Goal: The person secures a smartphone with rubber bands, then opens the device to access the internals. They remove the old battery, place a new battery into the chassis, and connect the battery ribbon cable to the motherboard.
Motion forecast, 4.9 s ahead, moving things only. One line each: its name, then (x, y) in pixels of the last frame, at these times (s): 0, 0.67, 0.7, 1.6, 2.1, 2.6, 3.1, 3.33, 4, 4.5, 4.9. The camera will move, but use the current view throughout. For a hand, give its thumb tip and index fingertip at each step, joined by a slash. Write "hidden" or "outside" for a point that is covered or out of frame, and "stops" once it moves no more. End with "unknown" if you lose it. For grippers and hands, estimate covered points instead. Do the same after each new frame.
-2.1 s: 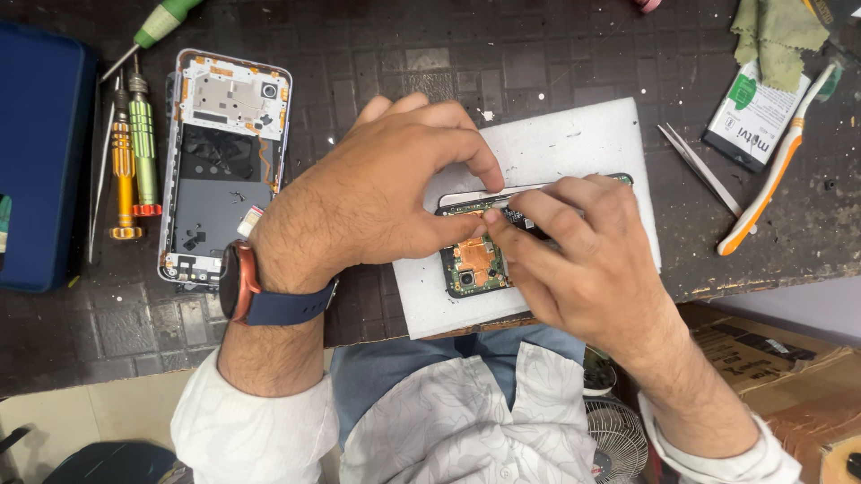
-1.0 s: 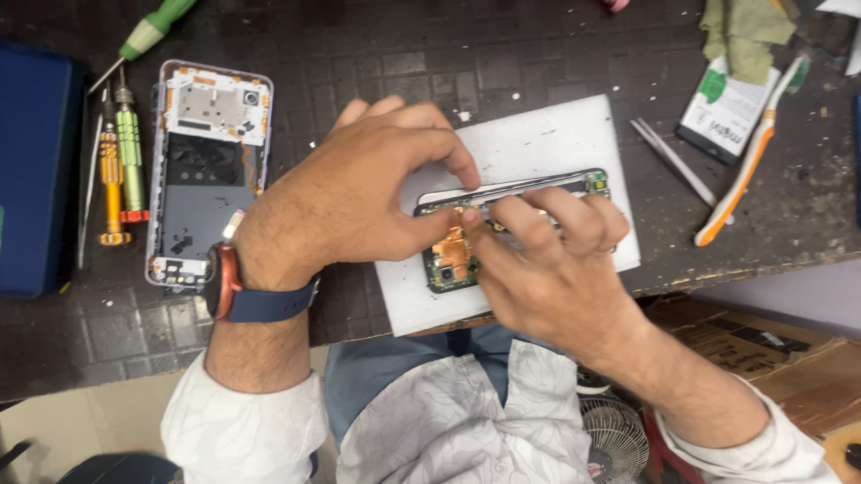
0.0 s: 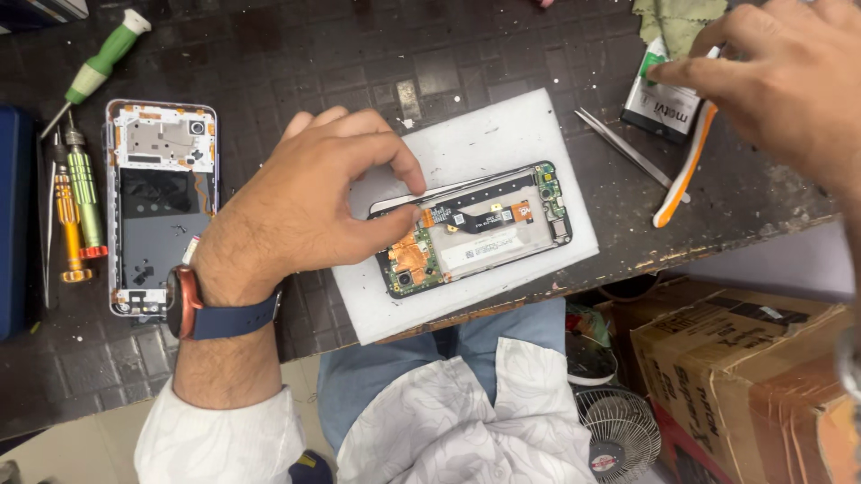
white Motvi phone battery with green sticker: (666, 97) (675, 88) (677, 85) (626, 207) (518, 224) (516, 226) (512, 232) (511, 231) (511, 235) (538, 202) (507, 219)
left hand: (408, 223)/(410, 193) (418, 214)/(413, 190) (417, 213)/(412, 189) (439, 204)/(409, 193) (468, 221)/(468, 189) (480, 218)/(465, 191) (472, 213)/(450, 218) (478, 225)/(456, 223) (472, 221)/(446, 233) (416, 125)/(438, 142) (388, 96)/(417, 135)
right hand: (703, 83)/(667, 68) (683, 87)/(648, 45) (681, 86)/(652, 43) (630, 220)/(639, 195) (527, 238)/(548, 210) (519, 240)/(544, 209) (521, 242)/(543, 212) (520, 246)/(544, 218) (518, 252)/(544, 217) (564, 213)/(583, 174) (521, 215)/(508, 181)

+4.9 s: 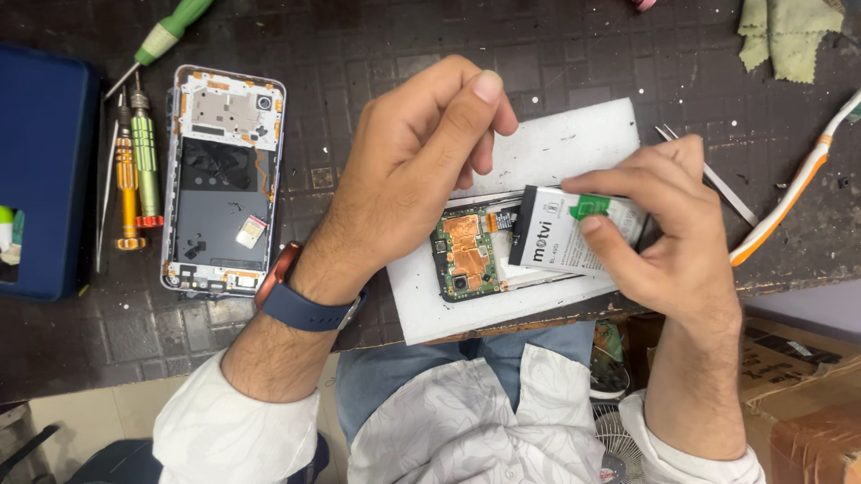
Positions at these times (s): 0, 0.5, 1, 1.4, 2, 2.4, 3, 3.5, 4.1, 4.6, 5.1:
white Motvi phone battery with green sticker: (579, 231) (568, 227) (563, 231) (546, 238) (545, 238) (553, 235) stops
left hand: (486, 88)/(503, 132) (451, 188)/(399, 206) (458, 234)/(428, 213) (456, 232)/(431, 212) (452, 233)/(431, 211) (456, 233)/(435, 201) (448, 236)/(436, 200) (507, 254)/(488, 207) (528, 296)/(549, 183) (528, 288)/(547, 187) (533, 281)/(547, 187)
right hand: (588, 227)/(581, 190) (578, 216)/(565, 184) (572, 216)/(554, 187) (536, 224)/(535, 209) (542, 247)/(538, 217) (517, 315)/(530, 229) (524, 305)/(530, 228) (612, 259)/(645, 225) (624, 265)/(645, 234) (621, 279)/(622, 257) (645, 276)/(619, 258)

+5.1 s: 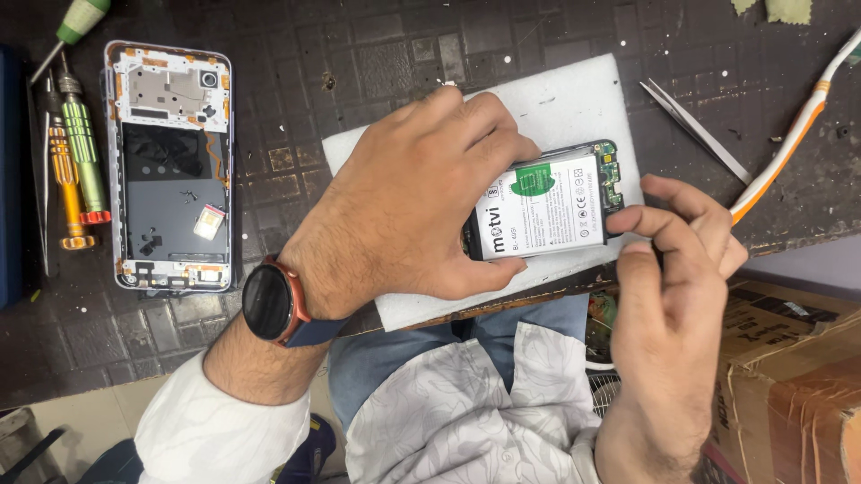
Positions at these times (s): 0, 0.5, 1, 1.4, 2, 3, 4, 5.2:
white Motvi phone battery with green sticker: (537, 207) (529, 197) (524, 200) (521, 202) (522, 201) (519, 201) (527, 122) (528, 246)
left hand: (513, 260)/(523, 159) (504, 248)/(522, 148) (492, 253)/(516, 156) (488, 249)/(513, 160) (491, 250)/(514, 163) (489, 248)/(512, 161) (475, 210)/(491, 74) (500, 170)/(494, 127)
right hand: (631, 249)/(604, 232) (598, 195)/(635, 159) (602, 171)/(619, 158) (604, 163)/(604, 148) (619, 186)/(611, 174) (621, 212)/(603, 173) (654, 218)/(638, 181) (541, 270)/(547, 277)

